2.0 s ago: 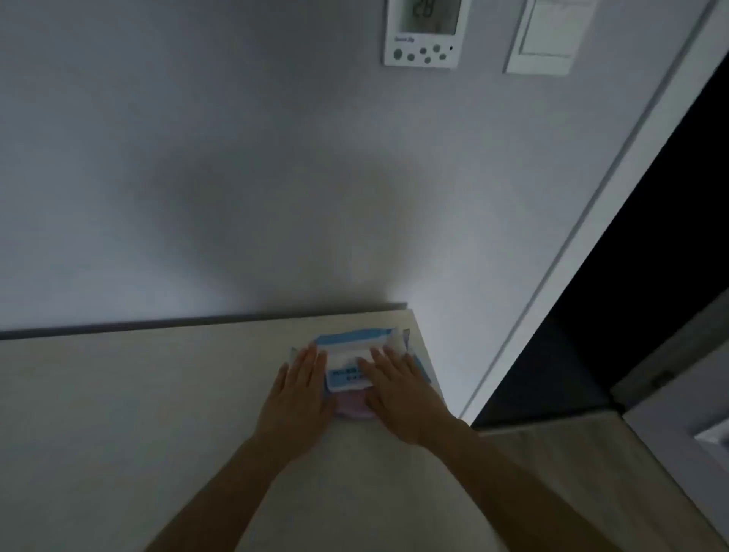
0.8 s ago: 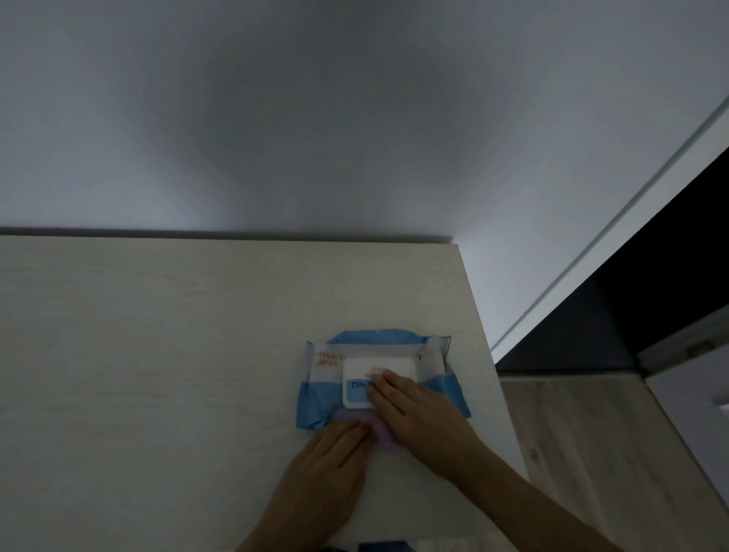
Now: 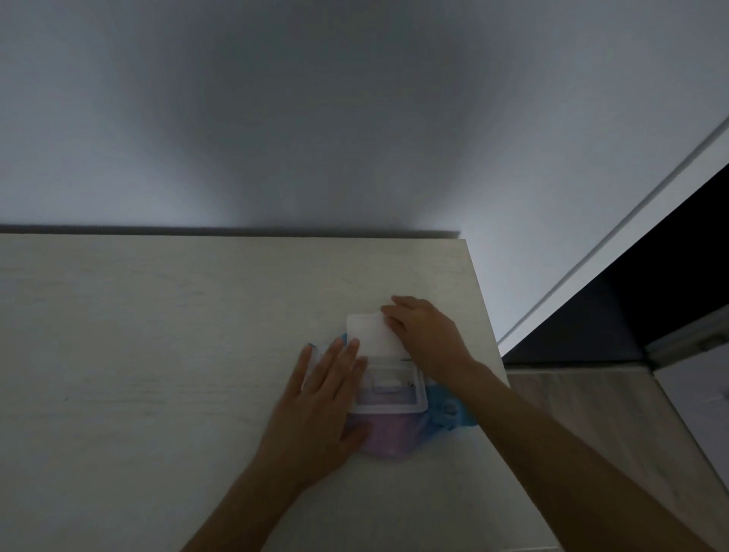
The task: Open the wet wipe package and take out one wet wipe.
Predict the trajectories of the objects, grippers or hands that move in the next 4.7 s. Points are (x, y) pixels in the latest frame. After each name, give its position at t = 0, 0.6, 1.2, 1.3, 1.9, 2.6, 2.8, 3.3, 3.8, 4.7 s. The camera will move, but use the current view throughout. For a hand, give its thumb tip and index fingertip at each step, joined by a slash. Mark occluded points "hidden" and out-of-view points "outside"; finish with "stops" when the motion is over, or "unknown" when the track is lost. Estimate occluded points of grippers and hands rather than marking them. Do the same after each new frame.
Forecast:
left hand: (369, 415)/(356, 355) (374, 402)/(341, 362) (362, 396)/(356, 367) (352, 399)/(359, 360) (361, 397)/(360, 372) (359, 397)/(359, 374) (360, 399)/(360, 375) (361, 397)/(361, 370) (358, 407)/(359, 372) (366, 410)/(359, 373)
right hand: (390, 313)/(381, 295) (365, 420)/(380, 406) (373, 406)/(381, 391) (369, 417)/(375, 392) (371, 416)/(383, 400) (373, 399)/(387, 381) (374, 383)/(382, 385) (375, 387)/(381, 385) (377, 384)/(385, 386) (365, 400)/(371, 392)

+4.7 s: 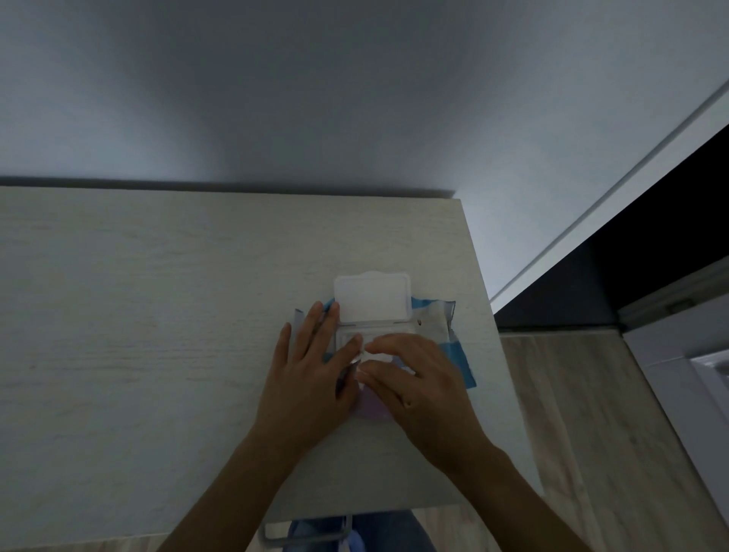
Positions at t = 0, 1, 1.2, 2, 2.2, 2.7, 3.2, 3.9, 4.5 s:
white wet wipe: (371, 360) (378, 365) (381, 361) (408, 306) (419, 281) (263, 413) (182, 371) (200, 378) (200, 378)
left hand: (359, 372)/(351, 335) (358, 373)/(352, 342) (357, 371)/(349, 344) (355, 375)/(351, 350) (357, 377)/(357, 348) (287, 376)/(304, 344) (171, 387)/(190, 353) (377, 355)/(356, 364) (352, 345)/(359, 344)
right hand: (361, 361)/(366, 354) (396, 343)/(397, 337) (402, 338)/(404, 328) (440, 240)/(443, 234) (439, 194)/(444, 189) (271, 412)/(271, 370) (373, 367)/(373, 340) (406, 355)/(399, 340) (363, 370)/(380, 365)

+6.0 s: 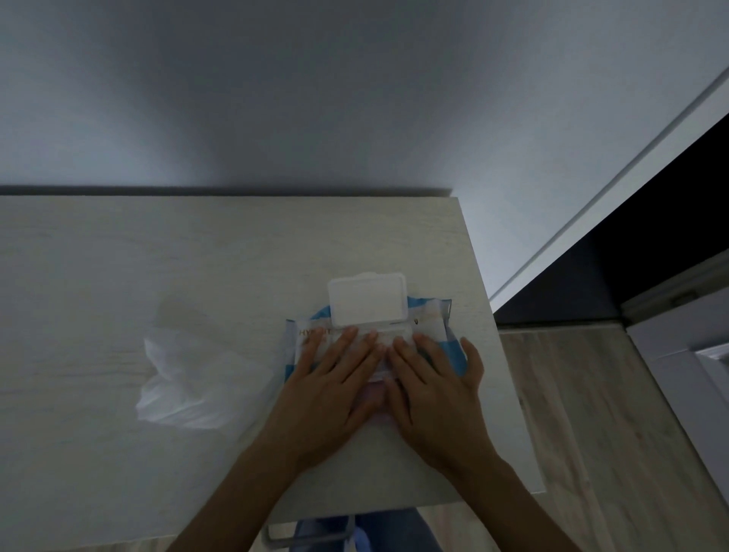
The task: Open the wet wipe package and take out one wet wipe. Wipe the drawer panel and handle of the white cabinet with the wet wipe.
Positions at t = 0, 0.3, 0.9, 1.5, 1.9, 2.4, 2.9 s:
white wet wipe: (205, 382) (205, 382) (205, 382) (201, 383) (219, 389) (178, 458) outside
left hand: (381, 384)/(374, 342) (357, 301)/(317, 246) (355, 386)/(353, 361) (176, 367)/(136, 347) (172, 341)/(161, 337) (192, 413)/(188, 415) outside
right hand: (392, 366)/(391, 351) (379, 289)/(391, 242) (377, 398)/(380, 365) (340, 385)/(338, 365) (299, 403)/(299, 379) (207, 468)/(252, 373) outside

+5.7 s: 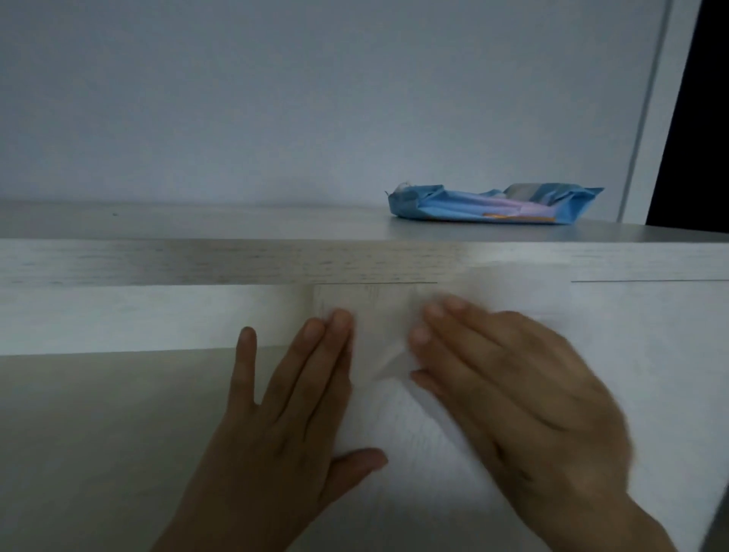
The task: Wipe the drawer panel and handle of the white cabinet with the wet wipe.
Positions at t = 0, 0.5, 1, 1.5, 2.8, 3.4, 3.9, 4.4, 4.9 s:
white wet wipe: hidden (494, 368) (476, 371) (504, 409) (470, 402) (462, 402) (496, 411) (464, 411) (486, 413)

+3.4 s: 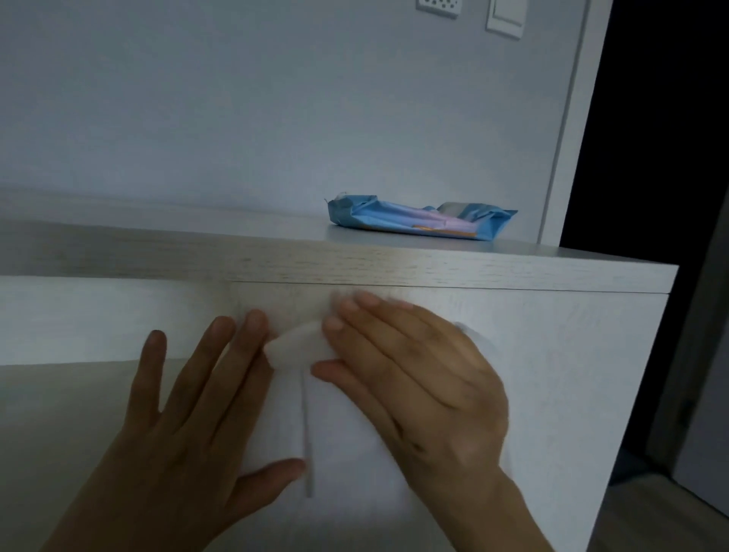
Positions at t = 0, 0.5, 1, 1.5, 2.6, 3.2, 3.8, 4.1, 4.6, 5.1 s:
white wet wipe: (376, 398) (406, 406) (377, 407) (399, 409) (409, 404) (394, 410) (399, 413) (393, 402) (395, 412) (384, 399)
left hand: (304, 431)/(269, 325) (310, 434)/(275, 323) (307, 432)/(275, 323) (306, 439)/(272, 325) (308, 436)/(272, 322) (304, 436)/(278, 328) (309, 439)/(272, 324) (309, 435)/(276, 323) (308, 438)/(272, 324) (275, 411)/(249, 329)
right hand: (329, 349)/(342, 312) (384, 346)/(394, 313) (352, 347)/(361, 316) (346, 360)/(343, 318) (400, 351)/(410, 320) (330, 355)/(325, 313) (375, 353)/(386, 319) (317, 352)/(312, 312) (363, 352)/(376, 315) (313, 351)/(310, 318)

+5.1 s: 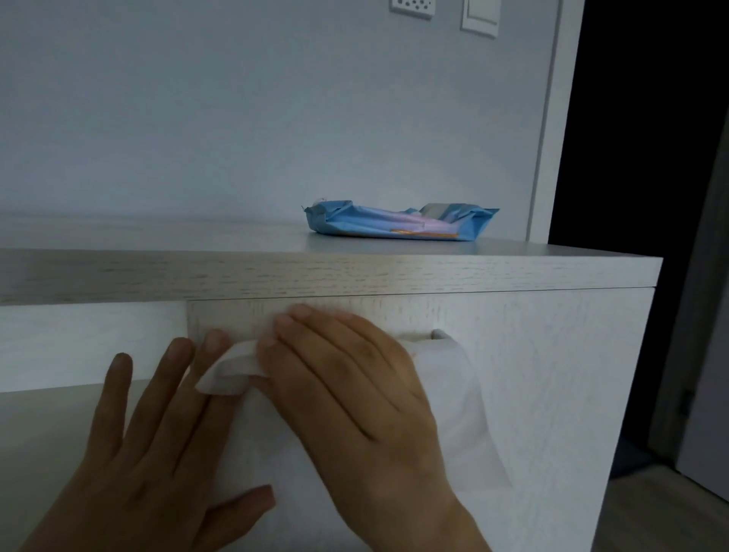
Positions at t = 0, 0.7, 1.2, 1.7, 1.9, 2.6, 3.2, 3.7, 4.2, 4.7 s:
white wet wipe: (359, 415) hidden hidden (372, 424) (365, 416) (346, 428) (370, 431) (368, 421) (412, 411) (408, 413)
left hand: (256, 429)/(222, 346) (272, 456)/(233, 335) unknown

